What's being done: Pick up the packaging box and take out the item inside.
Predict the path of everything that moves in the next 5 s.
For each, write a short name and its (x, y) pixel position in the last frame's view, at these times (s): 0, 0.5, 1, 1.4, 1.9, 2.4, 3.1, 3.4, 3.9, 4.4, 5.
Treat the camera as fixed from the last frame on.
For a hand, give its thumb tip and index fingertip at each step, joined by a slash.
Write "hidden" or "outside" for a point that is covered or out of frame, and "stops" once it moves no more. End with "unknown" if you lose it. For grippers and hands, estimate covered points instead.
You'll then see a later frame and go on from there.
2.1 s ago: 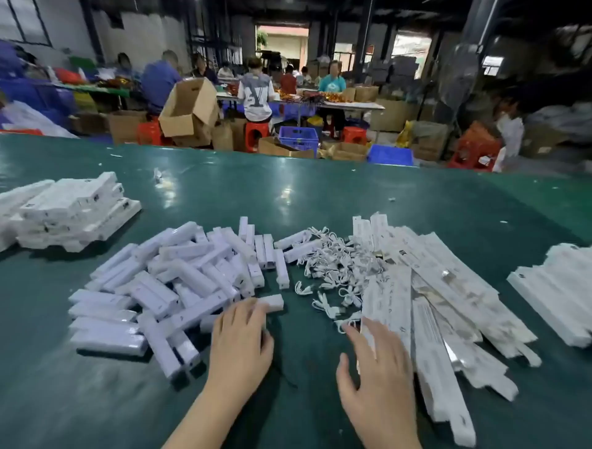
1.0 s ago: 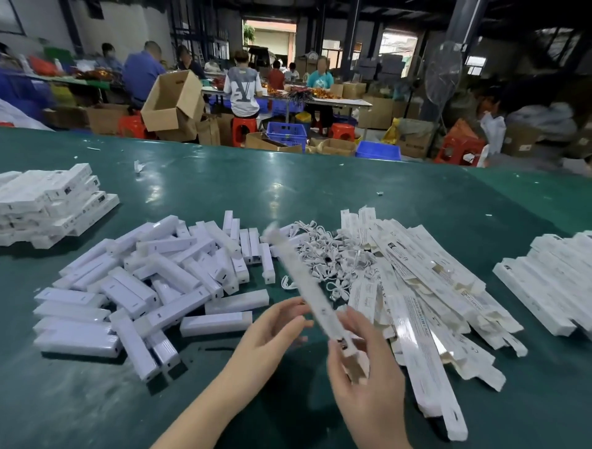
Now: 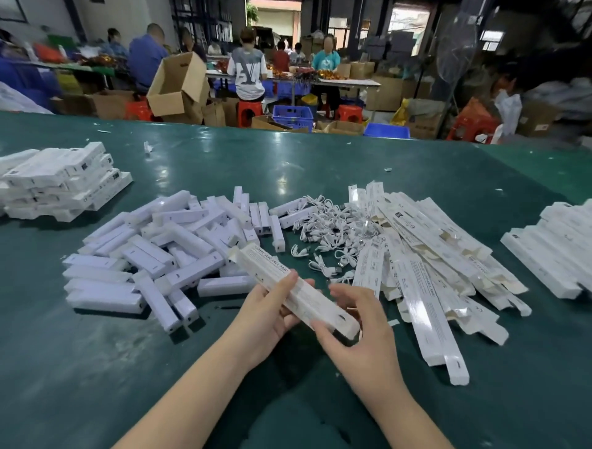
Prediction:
white printed packaging box: (296, 293) (281, 299) (270, 296) (265, 295) (266, 296) (268, 293) (289, 307) (261, 286) (197, 255) (274, 282) (273, 286)
white bar lamp: (229, 285) (229, 285) (229, 285) (229, 285) (229, 285) (229, 285) (229, 285) (229, 285) (248, 285) (375, 244) (357, 269)
left hand: (296, 271)/(304, 275) (278, 282)/(283, 264) (257, 253)/(284, 258) (274, 262)/(282, 270) (272, 262)/(283, 269) (268, 254)/(284, 266) (304, 275)/(317, 293) (264, 252)/(279, 267) (207, 231)/(204, 243) (290, 290)/(280, 268) (295, 294)/(285, 277)
right hand: (314, 323)/(325, 294) (321, 319)/(327, 308) (305, 333)/(315, 322) (291, 342)/(301, 343) (294, 350)/(278, 347) (289, 345)/(304, 322) (269, 363)/(297, 299) (277, 304)/(286, 266) (257, 287)/(262, 277) (385, 245)/(388, 243) (370, 262)/(365, 261)

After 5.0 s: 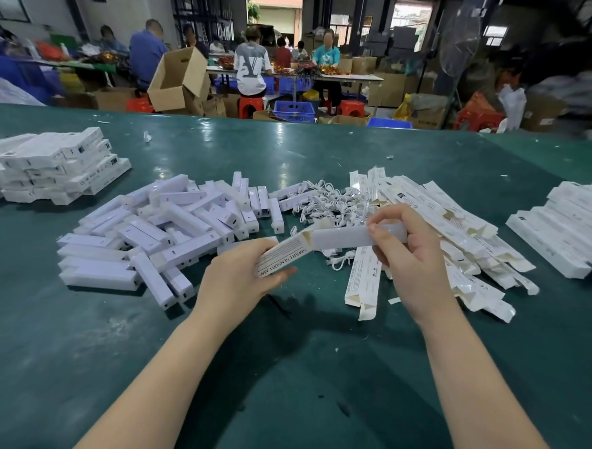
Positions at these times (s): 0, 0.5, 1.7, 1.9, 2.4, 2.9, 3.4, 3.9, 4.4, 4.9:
white printed packaging box: (271, 261) (281, 269) (266, 263) (261, 264) (263, 269) (268, 279) (267, 275) (268, 261) (266, 271) (271, 276)
white bar lamp: (358, 236) (334, 243) hidden hidden hidden hidden hidden hidden hidden hidden
coiled white USB cable: hidden hidden (306, 259) (301, 261) (295, 265) (301, 282) (310, 265) (330, 235) (328, 264) (331, 256)
left hand: (293, 268)/(283, 252) (293, 275)/(296, 257) (294, 251)/(285, 247) (288, 248)/(279, 246) (292, 261)/(283, 251) (295, 279)/(290, 265) (298, 263)/(285, 259) (264, 271)/(272, 247) (264, 274)/(280, 251) (277, 279)/(290, 258)
right hand: (371, 228)/(366, 228) (324, 241)/(354, 226) (299, 266)/(296, 249) (298, 270)/(291, 254) (301, 282)/(294, 274) (300, 307)/(287, 249) (306, 276)/(312, 264) (335, 246)/(335, 231) (329, 268)/(331, 263) (332, 258)/(331, 257)

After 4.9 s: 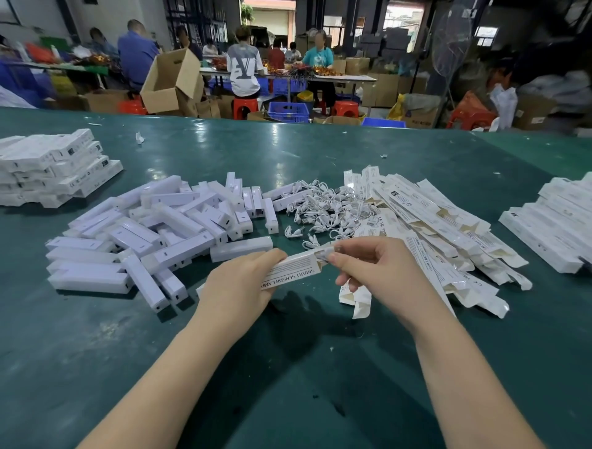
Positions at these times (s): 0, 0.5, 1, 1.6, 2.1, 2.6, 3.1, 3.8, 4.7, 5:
white printed packaging box: (265, 275) (265, 277) (268, 285) (261, 272) (262, 274) (263, 272) (263, 276) (266, 271) (257, 263) (266, 267)
coiled white USB cable: (326, 254) (332, 273) (333, 271) (341, 286) (329, 242) (328, 254) (321, 264) hidden hidden hidden
left hand: (272, 278)/(285, 257) (266, 281)/(283, 256) (274, 286)/(293, 267) (260, 278)/(281, 254) (264, 278)/(283, 252) (264, 276)/(281, 254) (263, 283)/(285, 256) (271, 274)/(286, 250) (265, 268)/(280, 254) (276, 268)/(287, 252)
right hand: (327, 255)/(325, 255) (329, 273)/(336, 274) (326, 278)/(329, 280) (337, 286)/(348, 292) (330, 245)/(339, 247) (324, 258)/(337, 261) (324, 263)/(311, 263) (320, 248)/(316, 242) (286, 260)/(278, 216) (308, 240)/(306, 215)

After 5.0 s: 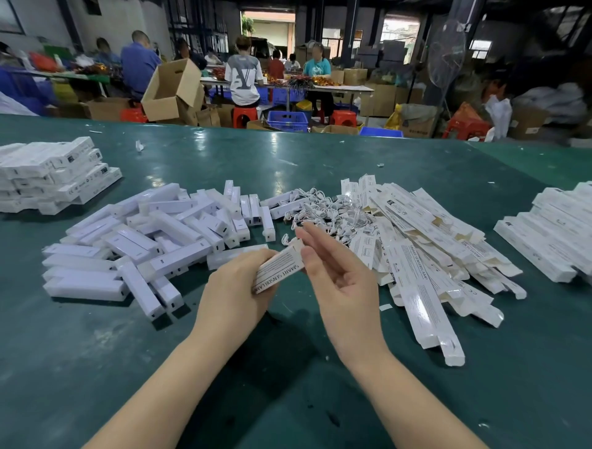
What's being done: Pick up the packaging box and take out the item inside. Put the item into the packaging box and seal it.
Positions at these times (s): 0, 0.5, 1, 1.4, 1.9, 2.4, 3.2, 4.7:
white printed packaging box: (262, 276) (264, 280) (265, 280) (269, 278) (268, 258) (296, 275) (300, 262) (487, 307)
white printed packaging box: hidden hidden hidden hidden hidden hidden (477, 255) (422, 268)
pile of flat white cartons: (426, 249) (426, 249) (426, 249) (426, 249) (424, 246) (429, 237) (424, 227) (407, 222)
left hand: (272, 276)/(283, 262) (270, 281)/(286, 262) (275, 275)/(283, 261) (287, 280)/(291, 254) (286, 269)/(276, 257) (294, 281)/(301, 260) (298, 279)/(307, 254) (229, 271)/(237, 249)
right hand: (303, 250)/(301, 225) (304, 256)/(298, 233) (298, 260)/(293, 229) (300, 255)/(295, 244) (353, 254)/(352, 242) (394, 271)/(384, 250) (440, 265)/(503, 237) (332, 266)/(312, 238)

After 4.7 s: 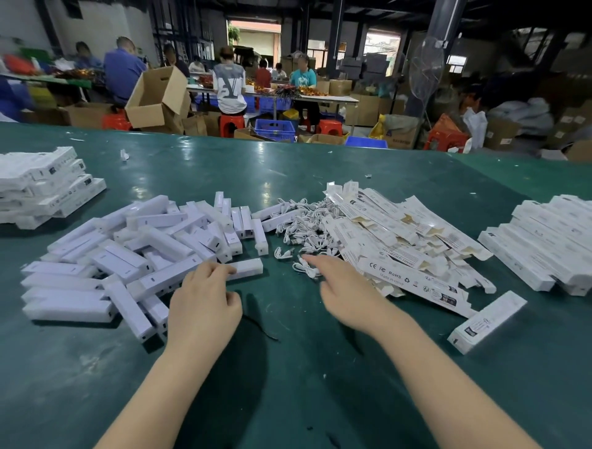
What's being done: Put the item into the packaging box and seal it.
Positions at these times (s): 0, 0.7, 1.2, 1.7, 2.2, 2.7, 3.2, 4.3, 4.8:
white printed packaging box: (414, 282) (424, 289) (376, 257) (266, 248) (214, 275) (193, 279) (194, 282) (207, 273) (200, 270)
white bar lamp: (231, 271) (256, 295) stops
coiled white USB cable: (307, 268) (312, 291) stops
left hand: (223, 289)/(230, 265) (256, 300)/(264, 286) (315, 314)/(294, 247) (296, 278)/(289, 261) (234, 248)/(242, 252) (208, 244)/(219, 264) (206, 245)/(216, 273) (219, 243)/(226, 257) (233, 262)/(228, 259)
right hand: (326, 281)/(305, 253) (396, 282)/(397, 264) (337, 222)/(352, 245) (276, 256)/(284, 239) (277, 298)/(263, 287) (230, 327)/(238, 324) (222, 330)/(234, 332) (232, 310)/(234, 328) (244, 302)/(255, 298)

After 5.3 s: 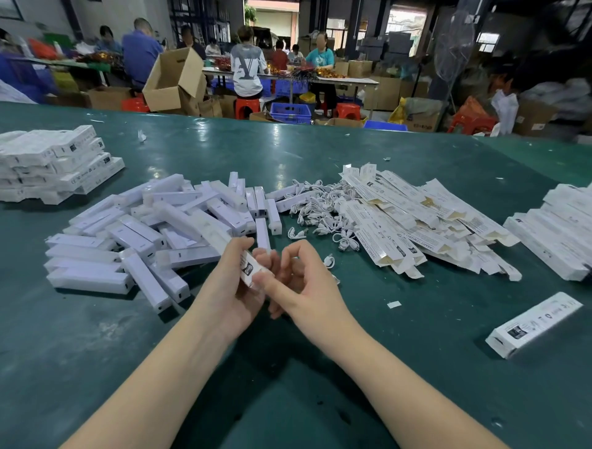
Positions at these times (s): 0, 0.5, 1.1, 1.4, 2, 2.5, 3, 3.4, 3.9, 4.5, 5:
white printed packaging box: (228, 250) (225, 235) (262, 226) (264, 250) (259, 255) (262, 257) (270, 260) (267, 236) (266, 233) (245, 245) (250, 252)
white bar lamp: (276, 269) (276, 269) (342, 198) (361, 201) (355, 221) (355, 232) (337, 230) hidden hidden hidden hidden
coiled white USB cable: (329, 266) (329, 266) (329, 266) (329, 266) (329, 266) (329, 266) (329, 266) (329, 266) (316, 265) (286, 253) (293, 255)
left hand: (260, 238)/(263, 252) (255, 234)/(251, 231) (266, 251)/(261, 243) (263, 257)/(254, 258) (267, 258)/(256, 256) (248, 277)/(246, 256) (280, 266)/(255, 270) (279, 248)/(264, 256) (274, 251)/(272, 254) (283, 251)/(273, 258) (289, 260)/(279, 263)
right hand: (249, 277)/(281, 270) (266, 268)/(279, 239) (350, 219)/(351, 195) (380, 191)/(374, 191) (365, 203)/(363, 209) (360, 213)/(364, 219) (337, 216)/(366, 205) (340, 212)/(330, 205) (314, 266)/(316, 265) (281, 279)/(276, 252) (281, 279)/(282, 245)

